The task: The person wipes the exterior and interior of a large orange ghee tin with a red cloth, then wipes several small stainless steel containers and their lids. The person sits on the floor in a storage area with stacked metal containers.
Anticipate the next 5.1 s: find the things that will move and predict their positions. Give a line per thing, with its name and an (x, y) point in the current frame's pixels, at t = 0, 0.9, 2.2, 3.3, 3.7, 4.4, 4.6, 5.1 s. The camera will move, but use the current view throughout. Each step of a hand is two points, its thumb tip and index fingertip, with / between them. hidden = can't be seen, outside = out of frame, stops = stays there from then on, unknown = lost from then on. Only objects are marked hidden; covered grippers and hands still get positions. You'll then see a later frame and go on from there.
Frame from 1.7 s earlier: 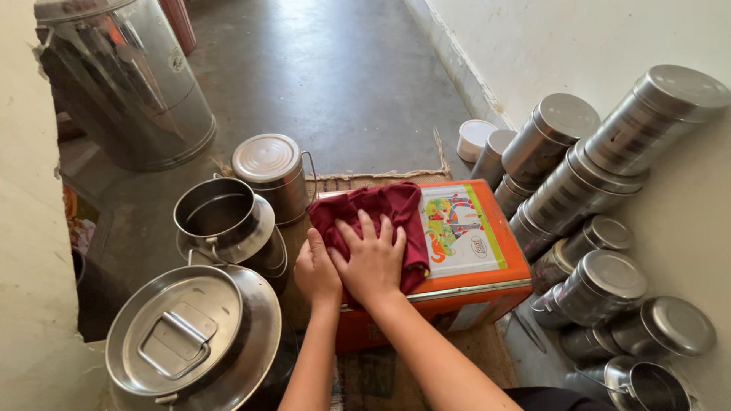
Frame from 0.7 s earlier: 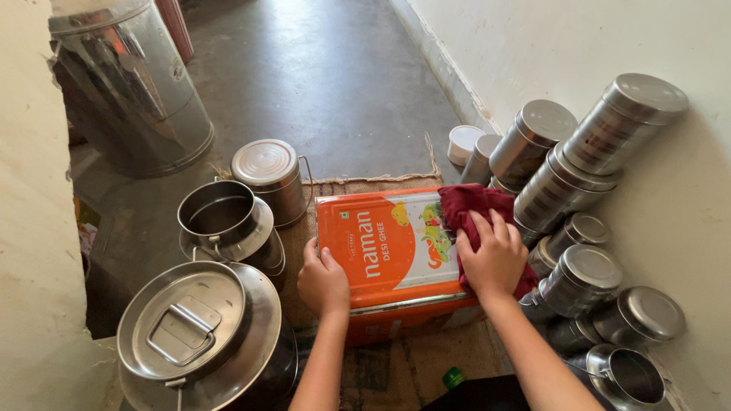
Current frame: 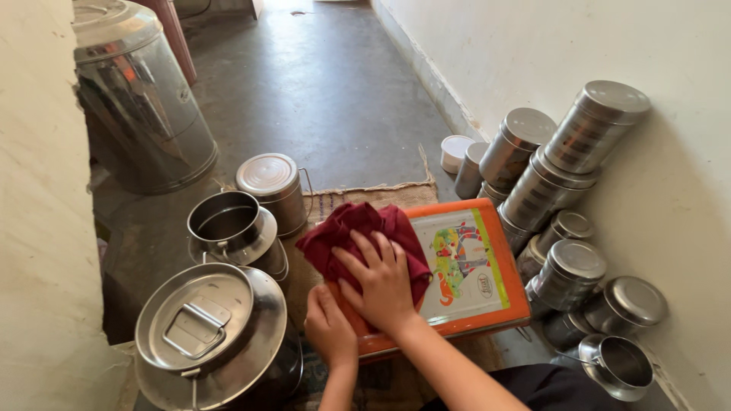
large orange ghee tin: (428, 274) (420, 296) (408, 246) (410, 274) (401, 272) (404, 263) stops
dark red cloth: (365, 249) (506, 238) (390, 264) (403, 255) (468, 249) (392, 228) (453, 219) (392, 268)
left hand: (321, 285)/(327, 285) (306, 222)/(332, 235) (326, 303)/(345, 296) (314, 321)/(337, 330) (342, 278)/(309, 254) (354, 272)/(329, 246) (354, 272)/(329, 247) (333, 265)/(325, 248)
right hand: (341, 279)/(338, 247) (501, 254)/(517, 233) (353, 308)/(355, 279) (368, 279)/(374, 256) (443, 247)/(454, 226) (358, 239)/(361, 216) (418, 216)/(426, 198) (353, 315)/(353, 286)

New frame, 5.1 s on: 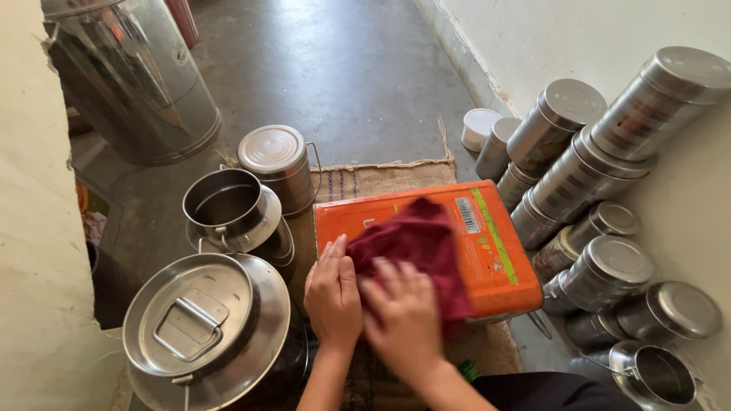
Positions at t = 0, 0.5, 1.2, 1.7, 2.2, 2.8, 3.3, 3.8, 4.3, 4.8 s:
large orange ghee tin: (426, 257) (426, 265) (422, 257) (434, 258) (418, 250) (423, 249) (418, 255) (427, 265) (445, 278) (422, 232)
dark red cloth: (411, 260) (384, 248) (466, 223) (381, 185) (480, 243) (428, 182) (466, 230) (432, 197) (559, 266) (518, 273)
left hand: (344, 255)/(335, 234) (361, 227)/(388, 215) (319, 232)/(313, 233) (350, 242)/(315, 229) (372, 240)/(329, 215) (380, 244)/(345, 218) (375, 242)/(341, 220) (357, 254)/(319, 228) (348, 241)/(342, 235) (411, 172)/(389, 173)
right hand: (365, 311)/(366, 280) (390, 247)/(387, 230) (441, 260)/(456, 230) (359, 206)/(369, 186) (460, 287)/(462, 252) (411, 205)/(417, 183) (444, 274)/(451, 240) (418, 223)/(423, 198) (550, 255)/(565, 239) (522, 253)/(534, 234)

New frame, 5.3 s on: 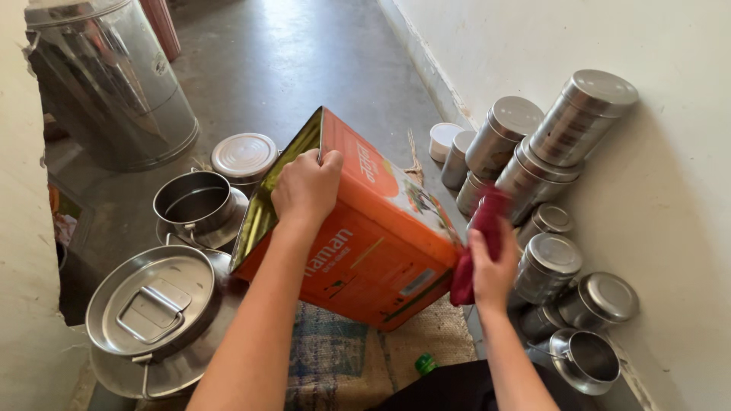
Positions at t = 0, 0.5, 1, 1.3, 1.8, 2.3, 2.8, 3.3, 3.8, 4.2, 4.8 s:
large orange ghee tin: (354, 223) (352, 222) (353, 219) (373, 238) (381, 208) (377, 210) (394, 222) (381, 225) (382, 224) (387, 229) (390, 227)
dark red cloth: (482, 242) (348, 149) (452, 240) (434, 304) (411, 290) (485, 251) (417, 266) (385, 298) (406, 282) (427, 268) (442, 259)
left hand: (330, 154)/(326, 169) (332, 165)/(330, 185) (336, 168)/(332, 184) (392, 175)/(383, 155) (343, 201)/(330, 119) (339, 175)/(353, 125) (392, 160)/(384, 154) (393, 170)/(388, 163) (396, 168)/(390, 162) (402, 164)/(397, 162) (391, 161)/(386, 158)
right hand: (473, 233)/(486, 221) (341, 172)/(352, 146) (447, 235)/(458, 228) (447, 279)/(456, 280) (438, 260)/(432, 250) (503, 240)/(500, 226) (383, 291)/(378, 282) (347, 270)/(351, 262) (351, 248)/(355, 239) (425, 284)/(411, 276) (438, 294)/(431, 273)

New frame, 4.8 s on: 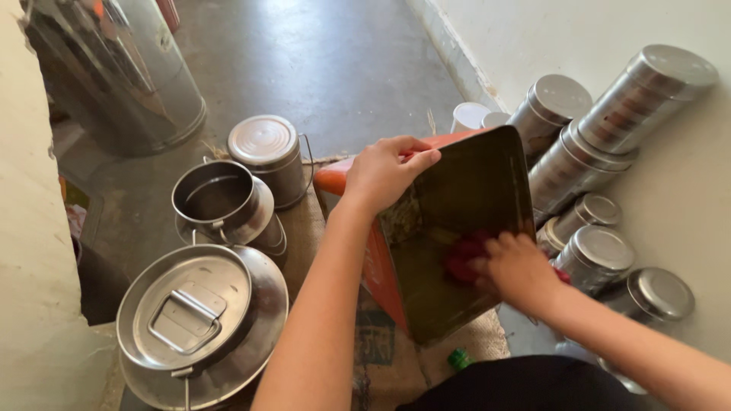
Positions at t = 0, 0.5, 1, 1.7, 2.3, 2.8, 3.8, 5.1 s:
large orange ghee tin: (432, 228) (436, 225) (421, 218) (399, 236) (406, 224) (407, 218) (435, 206) (426, 240)
dark red cloth: (480, 259) (459, 278) (453, 329) (453, 264) (435, 290) (420, 313) (418, 260) (452, 247)
left hand: (435, 156)/(426, 151) (387, 141)/(346, 111) (432, 178)/(413, 143) (360, 181)/(372, 162) (410, 163)/(419, 155) (400, 150)/(410, 141) (412, 178)/(370, 126) (424, 172)/(422, 161)
right hand: (476, 296)/(467, 274) (461, 301)/(433, 282) (427, 277)/(432, 250) (436, 259)/(422, 260) (375, 273)/(374, 257) (373, 280)/(364, 266) (431, 300)/(422, 275) (427, 270)/(415, 261)

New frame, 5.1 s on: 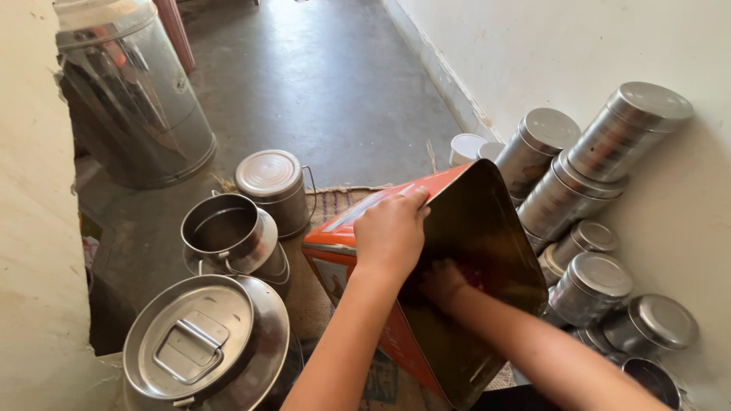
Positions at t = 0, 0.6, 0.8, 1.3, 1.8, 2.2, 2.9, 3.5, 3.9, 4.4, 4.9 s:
large orange ghee tin: (428, 274) (418, 253) (426, 244) (413, 255) (440, 248) (412, 277) (413, 283) (425, 272) (416, 277) (420, 280) (419, 273)
dark red cloth: (459, 277) (447, 312) (457, 300) (480, 271) (560, 337) (520, 361) (452, 276) (387, 244) (487, 237) (499, 296) (432, 290)
left hand: (424, 207)/(422, 196) (356, 185)/(343, 158) (345, 192)/(317, 173) (324, 286)/(326, 290) (336, 233)/(313, 230) (333, 269)/(311, 247) (330, 261)/(315, 242) (331, 249)/(315, 242) (333, 253)/(321, 251) (331, 253)/(321, 251) (323, 255)/(324, 262)
right hand: (435, 302)/(422, 292) (492, 347)/(449, 321) (459, 320)/(440, 316) (485, 310)/(487, 291) (521, 309)/(526, 286) (487, 334)/(486, 313) (435, 278)/(451, 215) (335, 239)/(336, 211) (431, 211)/(442, 196) (456, 297)/(462, 268) (411, 330)/(407, 294)

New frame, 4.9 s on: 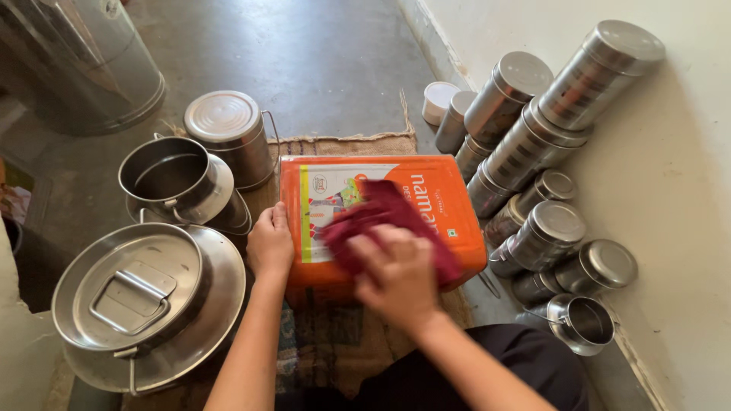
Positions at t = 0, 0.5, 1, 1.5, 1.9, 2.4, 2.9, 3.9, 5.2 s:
dark red cloth: (388, 236) (407, 244) (325, 204) (406, 180) (441, 207) (360, 218) (451, 226) (436, 196) (473, 217)
left hand: (279, 204)/(281, 213) (263, 206)/(284, 200) (267, 206)/(255, 195) (274, 211)/(264, 203) (271, 214)/(276, 212) (274, 211)/(278, 217) (273, 212)/(279, 220) (268, 218)/(276, 221) (270, 221)/(279, 232)
right hand: (367, 276)/(363, 240) (367, 276)/(370, 243) (269, 204)/(273, 178) (355, 152)/(368, 142) (412, 204)/(427, 176) (328, 229)/(335, 195) (436, 234)/(450, 203) (393, 186)/(415, 158) (497, 205)/(483, 203)

